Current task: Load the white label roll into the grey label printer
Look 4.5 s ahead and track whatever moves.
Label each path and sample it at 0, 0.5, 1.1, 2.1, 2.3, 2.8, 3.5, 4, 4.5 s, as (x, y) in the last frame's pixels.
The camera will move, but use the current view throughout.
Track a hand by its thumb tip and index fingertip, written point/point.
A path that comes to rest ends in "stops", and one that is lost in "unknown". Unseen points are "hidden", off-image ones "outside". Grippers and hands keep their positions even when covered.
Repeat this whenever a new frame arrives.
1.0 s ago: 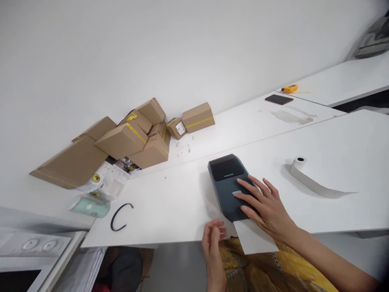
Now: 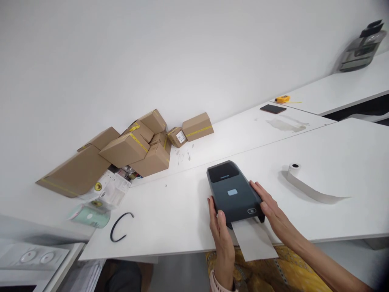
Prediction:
grey label printer: (233, 192) (228, 183) (226, 180) stops
wide white label roll: hidden (228, 187) (228, 187) (227, 187) (227, 187) (246, 176) (259, 172) stops
left hand: (216, 210)/(209, 199) (209, 182)/(208, 178) (214, 183)/(209, 180) (213, 182)/(211, 180) (212, 181)/(210, 178) stops
right hand: (259, 202)/(252, 183) (222, 138)/(216, 138) (220, 133)/(218, 129) (228, 196)/(220, 183) (229, 198)/(221, 185) (252, 187)/(236, 169) (257, 177)/(260, 165) (306, 167)/(300, 160) unknown

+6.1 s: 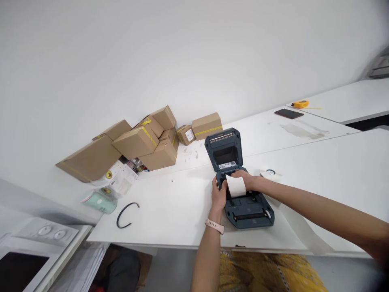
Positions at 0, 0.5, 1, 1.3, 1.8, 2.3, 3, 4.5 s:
small white paper roll with black core: hidden hidden (237, 186) (237, 186) (237, 186) (241, 190) (242, 190) (244, 192)
left hand: (224, 180)/(218, 176) (225, 180)/(217, 176) (225, 180)/(218, 176) (226, 180)/(218, 176) (226, 180)/(218, 176) (228, 181)/(220, 176) (233, 183)/(241, 183) (242, 187)/(240, 191)

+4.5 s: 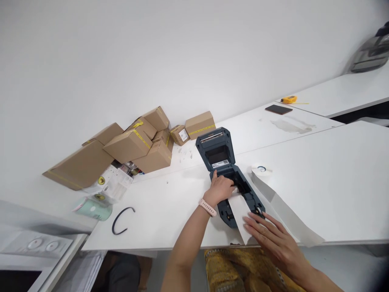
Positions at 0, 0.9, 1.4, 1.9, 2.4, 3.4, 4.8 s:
grey label printer: (229, 178) (235, 191) (235, 194) (235, 193) (235, 192) (236, 196) (234, 191)
left hand: (234, 185)/(232, 190) (226, 194)/(224, 181) (233, 221)/(236, 209) (231, 222)/(236, 212) (230, 222)/(236, 213) (242, 226)/(253, 237) (200, 196)/(198, 186)
right hand: (260, 235)/(243, 225) (262, 235)/(247, 228) (261, 234)/(247, 227) (262, 214)/(262, 196) (250, 199)/(251, 186) (275, 234)/(270, 213) (244, 182)/(238, 163)

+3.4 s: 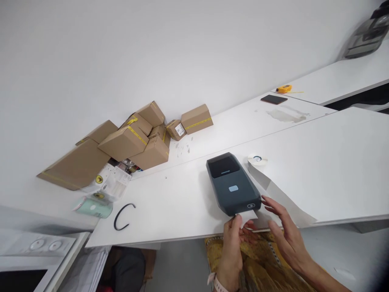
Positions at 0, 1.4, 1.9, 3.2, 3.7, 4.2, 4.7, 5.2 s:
grey label printer: (233, 186) (230, 181) (226, 172) stops
small white paper roll with black core: hidden (229, 183) (229, 183) hidden (279, 160) (276, 173) stops
left hand: (239, 214)/(250, 224) (198, 188)/(196, 178) (214, 173)/(207, 168) (212, 175)/(205, 165) (212, 175)/(206, 166) (213, 175)/(207, 166) (212, 175)/(206, 166) (212, 176)/(211, 167)
right hand: (270, 219)/(266, 199) (240, 171)/(234, 153) (215, 121)/(215, 116) unknown

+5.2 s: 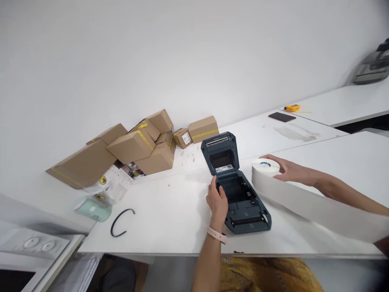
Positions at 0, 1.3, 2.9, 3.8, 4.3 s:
grey label printer: (233, 183) (232, 184) (240, 195) stops
left hand: (219, 188)/(217, 178) (220, 188)/(224, 183) (256, 242)/(268, 257) (227, 222)/(218, 212) (230, 212)/(219, 202)

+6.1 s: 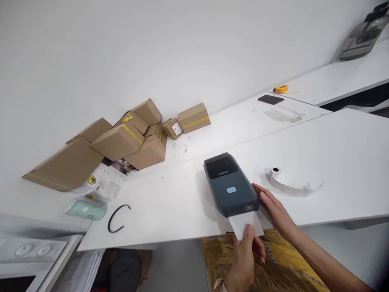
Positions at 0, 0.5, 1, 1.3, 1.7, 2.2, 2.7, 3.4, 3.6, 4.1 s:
grey label printer: (231, 186) (231, 186) (231, 186) (230, 185) (229, 182) (223, 172) stops
wide white label roll: hidden hidden hidden hidden hidden (224, 178) (222, 177) (224, 178) (225, 179) (256, 158)
left hand: (248, 224)/(262, 251) (247, 241)/(245, 244) (215, 210)/(207, 196) (218, 210)/(209, 199) (206, 195)/(203, 183) (211, 175)/(207, 170) (209, 175)/(204, 167) stops
right hand: (261, 194)/(252, 185) (236, 200)/(228, 190) (253, 197)/(252, 176) (256, 203)/(251, 183) (250, 186)/(245, 165) (214, 120)/(210, 120) (223, 179)/(215, 170) (230, 185)/(214, 175) (232, 185)/(214, 176) (261, 163)/(247, 151)

